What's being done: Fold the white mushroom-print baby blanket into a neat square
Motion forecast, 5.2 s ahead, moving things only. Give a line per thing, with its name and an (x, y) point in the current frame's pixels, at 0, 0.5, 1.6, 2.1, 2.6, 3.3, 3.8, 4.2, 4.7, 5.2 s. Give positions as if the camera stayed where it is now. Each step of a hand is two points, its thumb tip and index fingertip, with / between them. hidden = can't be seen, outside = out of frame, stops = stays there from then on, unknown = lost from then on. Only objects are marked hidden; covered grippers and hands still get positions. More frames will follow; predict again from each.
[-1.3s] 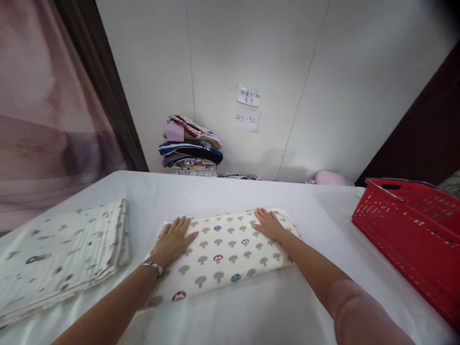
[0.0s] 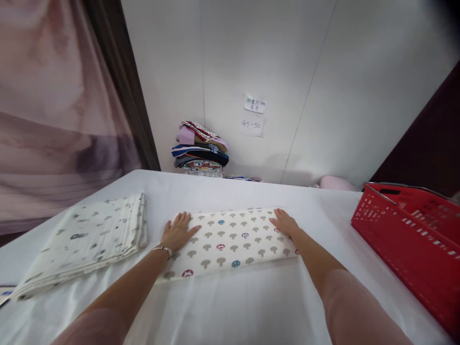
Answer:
white mushroom-print baby blanket: (227, 239) (229, 238) (228, 239) (230, 239) (226, 240) (222, 265) (260, 253) (259, 235) (259, 249) (257, 247)
left hand: (198, 226)/(190, 214) (213, 215)/(215, 214) (212, 213)/(212, 211) (184, 218)/(179, 213) (175, 236)/(172, 242) (188, 239)/(191, 243) (284, 232)/(282, 241) (285, 259)/(277, 238) (256, 243)/(249, 229) (234, 232)/(223, 220)

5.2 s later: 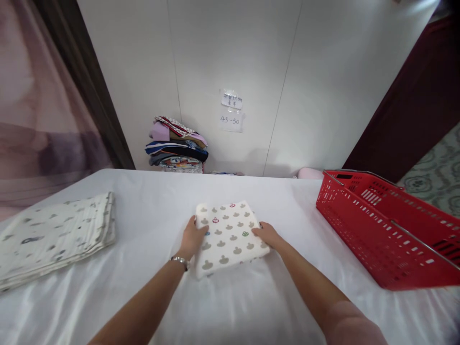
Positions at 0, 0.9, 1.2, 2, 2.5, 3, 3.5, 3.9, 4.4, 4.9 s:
white mushroom-print baby blanket: (229, 235) (208, 244) (207, 247) (205, 251) (205, 250) (207, 251) (206, 253) (202, 254) (205, 254) (207, 255)
left hand: (205, 223)/(195, 213) (186, 283)/(198, 268) (183, 288)/(192, 272) (163, 293)/(173, 279) (166, 293)/(166, 282) (161, 304)/(165, 290) (163, 305)/(182, 289) (186, 277)/(191, 278) (182, 300)/(194, 293) (173, 232)/(173, 221)
right hand: (251, 233)/(252, 231) (245, 246)/(248, 249) (251, 263)/(245, 255) (243, 278)/(234, 274) (247, 275)/(237, 272) (249, 273)/(238, 273) (243, 279)/(231, 279) (223, 258)/(214, 256) (209, 229)/(214, 216) (197, 236)/(200, 220)

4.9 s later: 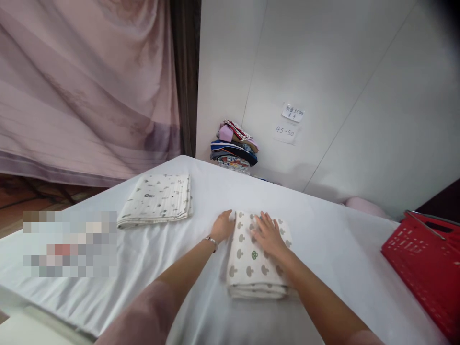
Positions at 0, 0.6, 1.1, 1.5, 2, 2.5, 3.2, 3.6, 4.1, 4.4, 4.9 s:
white mushroom-print baby blanket: (259, 253) (260, 251) (259, 249) (259, 249) (261, 248) (259, 249) (263, 247) (264, 249) (249, 245) (245, 244) (245, 245)
left hand: (233, 221)/(232, 211) (233, 212)/(238, 211) (233, 212)/(238, 209) (250, 224)/(249, 213) (268, 255)/(271, 236) (266, 263)/(272, 244) (267, 262)/(272, 244) (251, 237)/(245, 224) unknown
right hand: (254, 233)/(256, 218) (243, 269)/(235, 250) (242, 267)/(235, 247) (240, 267)/(234, 248) (291, 228)/(288, 218) (280, 220)/(274, 214) (292, 240)/(290, 228) (290, 263)/(286, 250) (266, 290)/(265, 266) (297, 244)/(294, 233) (292, 258)/(286, 254)

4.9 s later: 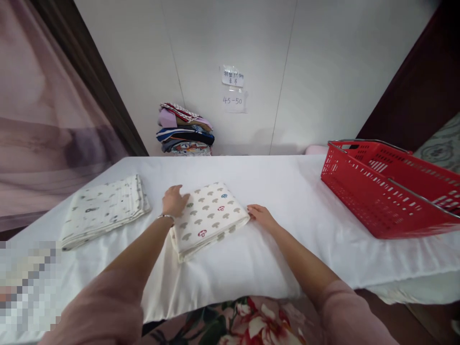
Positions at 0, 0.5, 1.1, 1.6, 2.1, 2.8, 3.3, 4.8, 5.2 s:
left hand: (189, 194)/(183, 187) (226, 219)/(227, 214) (235, 212)/(236, 212) (235, 210)/(234, 212) (237, 210)/(235, 212) (230, 199)/(228, 199) (222, 183)/(218, 182) (220, 185)/(217, 182) (232, 203)/(233, 194)

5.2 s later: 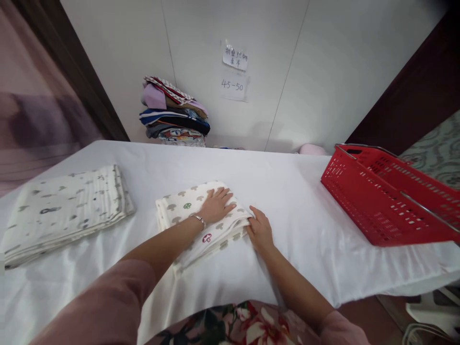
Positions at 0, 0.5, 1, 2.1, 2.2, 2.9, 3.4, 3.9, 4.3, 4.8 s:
left hand: (234, 206)/(234, 195) (245, 220)/(250, 213) (230, 243)/(237, 224) (196, 248)/(209, 236) (198, 248)/(210, 237) (201, 236)/(205, 229) (203, 241)/(206, 229) (201, 245)/(202, 229) (187, 226)/(186, 218) (186, 225)/(186, 219)
right hand: (250, 225)/(245, 222) (251, 226)/(249, 223) (251, 226)/(247, 220) (252, 226)/(247, 211) (252, 226)/(245, 212) (225, 243)/(216, 241) (221, 237)/(216, 236) (221, 237)/(215, 235) (215, 245)/(210, 240) (215, 240)/(210, 237)

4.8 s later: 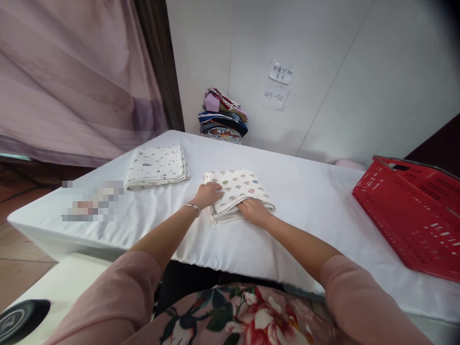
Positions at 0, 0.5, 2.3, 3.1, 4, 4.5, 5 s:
right hand: (242, 208)/(238, 207) (242, 212)/(237, 211) (236, 214)/(230, 210) (233, 217)/(227, 213) (231, 219)/(225, 214) (273, 216)/(267, 207) (273, 212)/(268, 203)

